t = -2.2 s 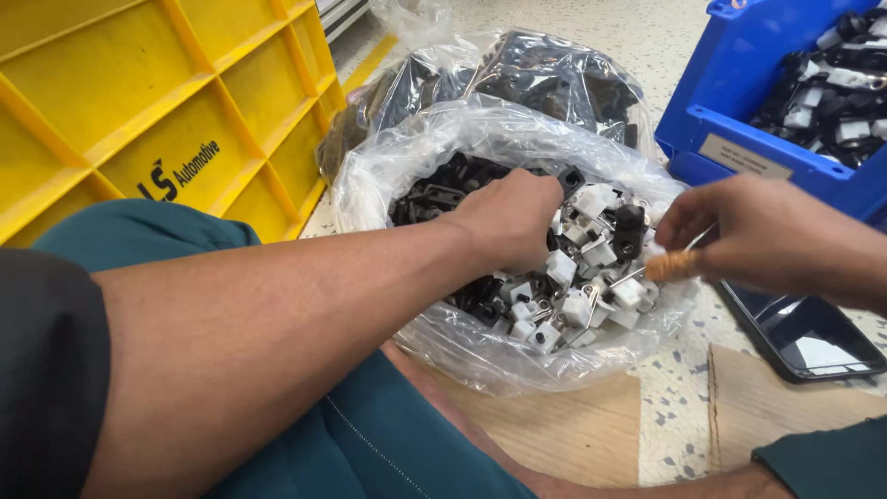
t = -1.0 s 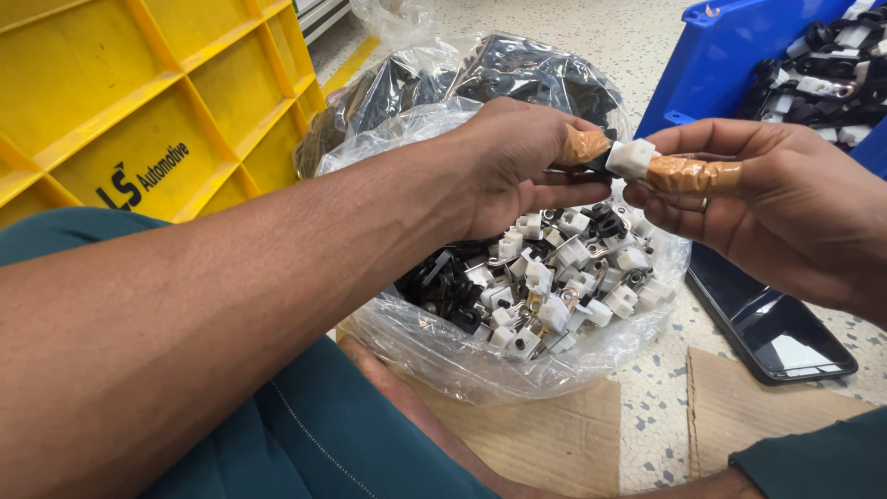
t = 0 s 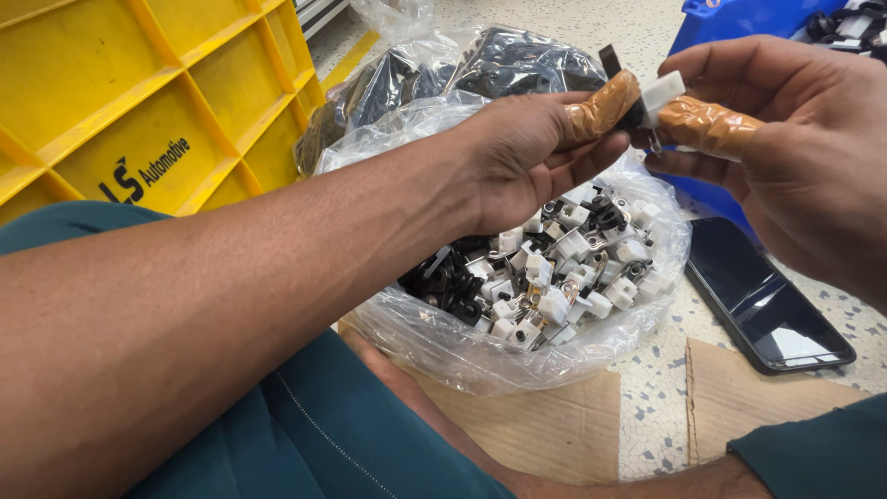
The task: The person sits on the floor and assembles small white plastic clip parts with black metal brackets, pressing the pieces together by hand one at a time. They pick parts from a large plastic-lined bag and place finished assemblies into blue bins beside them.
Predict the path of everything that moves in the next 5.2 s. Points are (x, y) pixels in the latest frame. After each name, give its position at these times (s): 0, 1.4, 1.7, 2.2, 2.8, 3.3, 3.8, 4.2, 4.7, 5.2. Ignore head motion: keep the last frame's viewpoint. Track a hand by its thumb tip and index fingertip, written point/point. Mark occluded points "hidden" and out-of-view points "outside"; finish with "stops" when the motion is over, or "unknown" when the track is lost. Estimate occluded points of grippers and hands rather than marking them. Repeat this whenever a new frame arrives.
white plastic clip with metal spring: (661, 96) (645, 111) (659, 98) (652, 135) (661, 109) (701, 130) (710, 164) (658, 107) (601, 116) (630, 114)
black bracket: (622, 94) (629, 145) (625, 148) (643, 162) (654, 147) (688, 162) (692, 197) (634, 133) (639, 148) (667, 157)
left hand: (605, 112)/(626, 109) (629, 111)/(639, 144) (616, 136)/(622, 120) (627, 116)/(639, 141) (641, 111)/(657, 113) (661, 105)/(692, 121) (663, 139)/(683, 158) (630, 80)/(643, 132) (638, 133)/(649, 149) (646, 135)/(663, 162)
right hand: (687, 110)/(668, 81) (652, 130)/(665, 99) (661, 118)/(656, 98) (687, 114)/(663, 107) (685, 94)/(650, 93) (709, 84)/(653, 103) (694, 93)/(648, 100) (672, 97)/(633, 122) (679, 91)/(647, 131) (688, 106)/(664, 128)

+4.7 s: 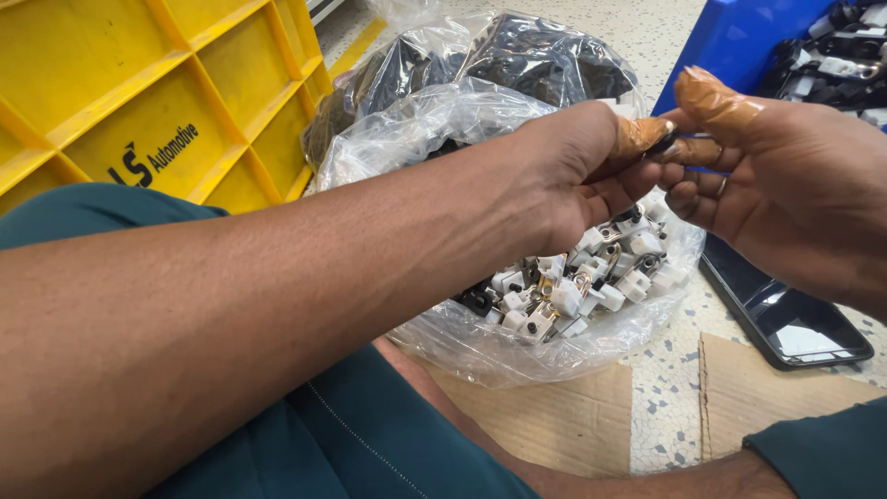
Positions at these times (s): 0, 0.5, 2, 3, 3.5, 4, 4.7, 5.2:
white plastic clip with metal spring: (619, 111) (650, 109) hidden hidden hidden hidden hidden hidden
black bracket: (657, 144) (686, 154) hidden hidden hidden hidden hidden hidden
white plastic clip with metal spring: hidden hidden hidden (620, 158) (630, 139) (664, 103) (665, 86) (645, 87)
black bracket: hidden hidden hidden (545, 148) (602, 147) (634, 93) (636, 136) (641, 126)
left hand: (656, 129)/(667, 145) (668, 130)/(683, 158) (600, 203)/(575, 193) (566, 122)/(577, 149) (601, 123)/(605, 140) (620, 113)/(626, 94) (620, 121)/(630, 118) (624, 104)/(633, 84)
right hand: (702, 86)/(666, 126) (709, 102)/(681, 124) (628, 170)/(622, 156) (634, 173)/(604, 155) (630, 163)/(632, 129) (688, 127)/(651, 107) (679, 120)/(665, 88) (686, 102)/(650, 112)

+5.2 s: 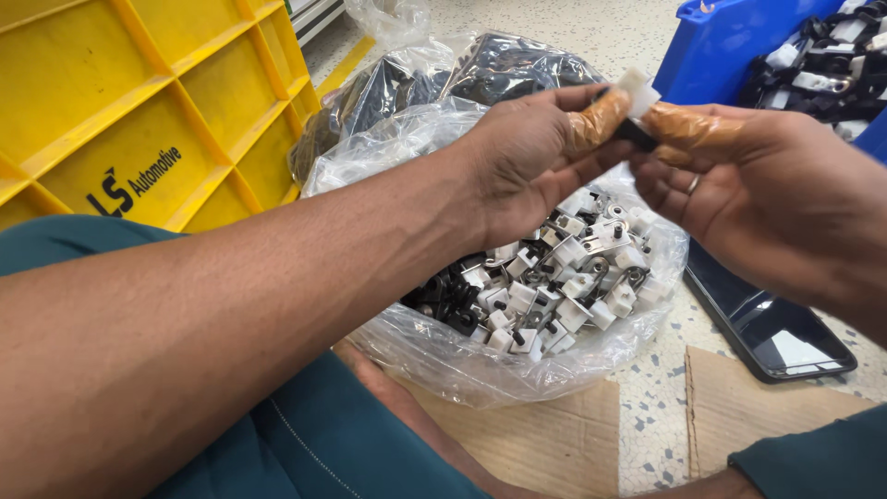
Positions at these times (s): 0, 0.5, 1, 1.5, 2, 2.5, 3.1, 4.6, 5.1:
white plastic clip with metal spring: (636, 93) (639, 142) (695, 132) (702, 163) (655, 130) (612, 123) (648, 137) hidden hidden
black bracket: (633, 133) (641, 173) (683, 164) (681, 196) (637, 152) (654, 156) (679, 181) hidden hidden
left hand: (614, 111)/(624, 90) (625, 126)/(646, 150) (660, 118)/(682, 131) (673, 136)/(680, 156) (665, 103)/(658, 151) (650, 140)/(659, 155) (661, 146)/(675, 179) (466, 194)/(465, 182) (486, 246)/(492, 233)
right hand: (678, 107)/(642, 118) (668, 101)/(628, 134) (705, 78)/(650, 94) (703, 104)/(646, 105) (693, 131)/(669, 147) (682, 93)/(653, 135) (681, 117)/(657, 130) (737, 110)/(714, 92) (531, 332)/(526, 298)

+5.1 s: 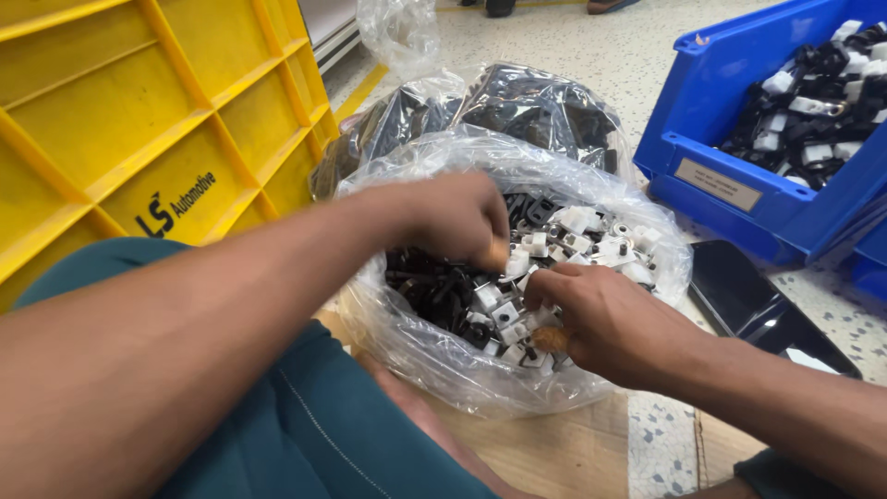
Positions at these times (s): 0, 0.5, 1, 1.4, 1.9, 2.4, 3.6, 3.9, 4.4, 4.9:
white plastic clip with metal spring: hidden (615, 173) (614, 206) (620, 172) (627, 205) (623, 148) (614, 166) (649, 147) (660, 169) (633, 169)
black bracket: hidden (522, 156) (578, 217) (595, 172) (624, 162) (607, 175) (617, 193) (636, 176) (650, 199) (619, 198)
left hand: (493, 261)/(498, 249) (534, 128)/(536, 133) (569, 205)/(566, 223) (575, 182)/(582, 162) (593, 170)/(611, 153) (595, 154)/(605, 182) (598, 152)/(626, 169) (606, 137)/(629, 147) (641, 147)/(655, 168) (622, 164)/(622, 181)
right hand: (537, 344)/(532, 311) (648, 169)/(631, 176) (611, 233)/(594, 191) (634, 190)/(620, 172) (632, 174)/(609, 182) (632, 165)/(624, 131) (642, 126)/(605, 157) (671, 139)/(636, 127) (669, 115)/(631, 125) (625, 131)/(592, 164)

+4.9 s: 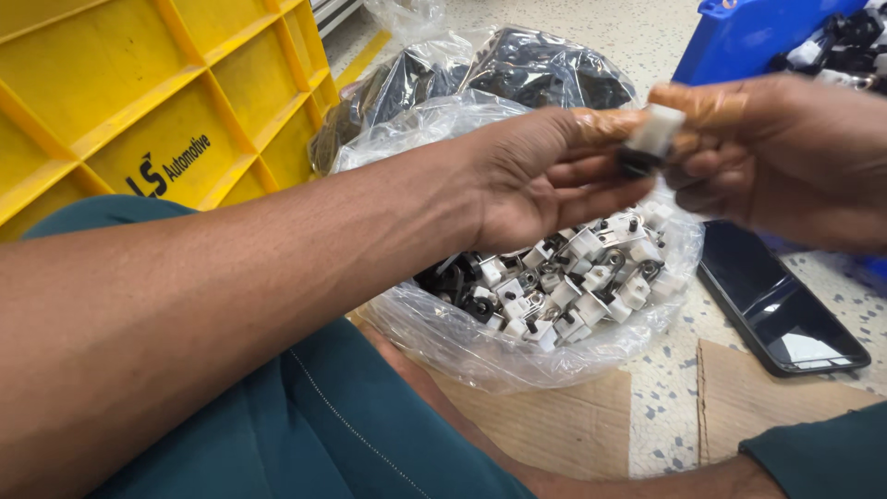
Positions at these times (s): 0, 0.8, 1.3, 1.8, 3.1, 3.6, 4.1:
white plastic clip with metal spring: (656, 130) (617, 116) (616, 130) (640, 117) hidden hidden hidden
black bracket: (638, 162) (645, 170) (651, 175) (650, 179) hidden hidden hidden
left hand: (643, 125)/(641, 145) (638, 123)/(655, 141) (639, 157)/(645, 157) (634, 140)/(653, 139) (489, 213)/(464, 209) (451, 253)/(448, 241) (515, 88)/(526, 109)
right hand: (650, 86)/(611, 124) (671, 129)/(650, 127) (658, 119)/(632, 125) (675, 134)/(654, 125) (653, 200)/(653, 198) (567, 312)/(541, 291) (570, 294)/(555, 279)

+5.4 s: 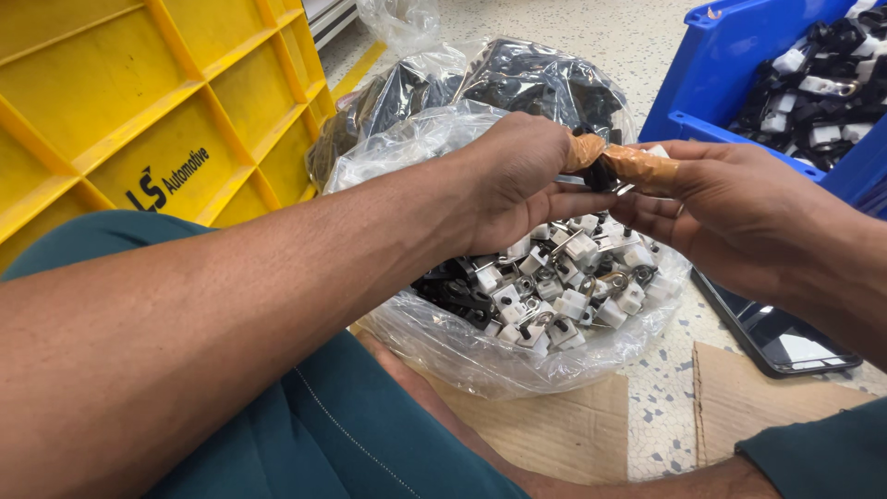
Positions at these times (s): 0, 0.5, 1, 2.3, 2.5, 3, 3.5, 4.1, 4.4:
white plastic clip with metal spring: (651, 155) (658, 111) (633, 128) (640, 102) (653, 94) (627, 100) (628, 141) (677, 153) (680, 178)
black bracket: (597, 172) (584, 132) (600, 117) (622, 132) (621, 146) (626, 135) (632, 170) (663, 183) (665, 206)
left hand: (581, 148)/(608, 160) (574, 127)/(585, 127) (577, 151)/(585, 127) (610, 106)/(625, 137) (608, 130)/(620, 119) (603, 96)/(618, 115) (615, 119)/(636, 139) (641, 126)/(651, 148) (652, 144)/(659, 166)
right hand: (632, 158)/(610, 167) (660, 142)/(635, 102) (649, 156)/(638, 134) (648, 112)/(652, 86) (673, 116)/(657, 88) (664, 116)/(637, 118) (662, 97)/(622, 130) (672, 124)/(633, 110) (674, 105)/(626, 123)

